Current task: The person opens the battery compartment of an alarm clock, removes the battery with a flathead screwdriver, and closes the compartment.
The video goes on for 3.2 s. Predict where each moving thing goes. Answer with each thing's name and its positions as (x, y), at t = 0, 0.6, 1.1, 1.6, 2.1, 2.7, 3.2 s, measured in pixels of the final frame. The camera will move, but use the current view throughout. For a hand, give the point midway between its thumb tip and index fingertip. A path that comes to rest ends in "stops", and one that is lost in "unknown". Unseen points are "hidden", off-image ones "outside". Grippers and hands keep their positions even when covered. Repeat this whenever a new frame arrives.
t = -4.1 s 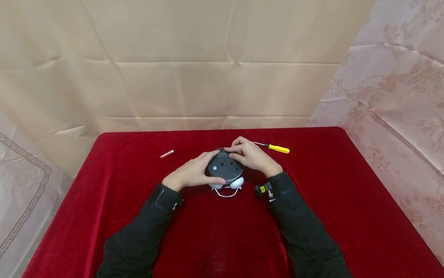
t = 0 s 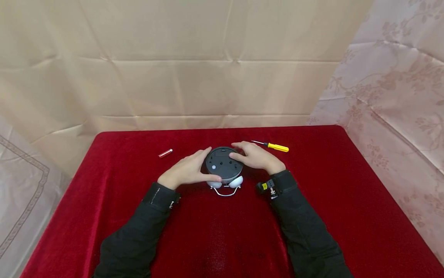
white twin-bell alarm clock with black back: (225, 167) (225, 167) (224, 167) (224, 166) (224, 161) (222, 156) hidden

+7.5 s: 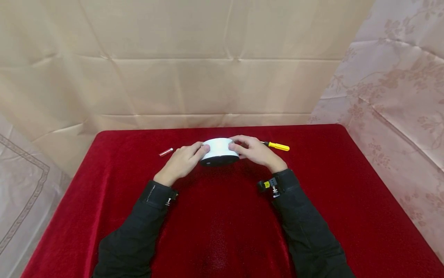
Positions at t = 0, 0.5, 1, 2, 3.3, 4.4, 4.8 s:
white twin-bell alarm clock with black back: (220, 151) (220, 152) (220, 153) (219, 157) (219, 162) stops
left hand: (209, 149) (210, 149) (210, 150) (211, 154) (211, 159) (209, 161) (208, 162)
right hand: (230, 146) (230, 149) (230, 151) (230, 154) (230, 158) stops

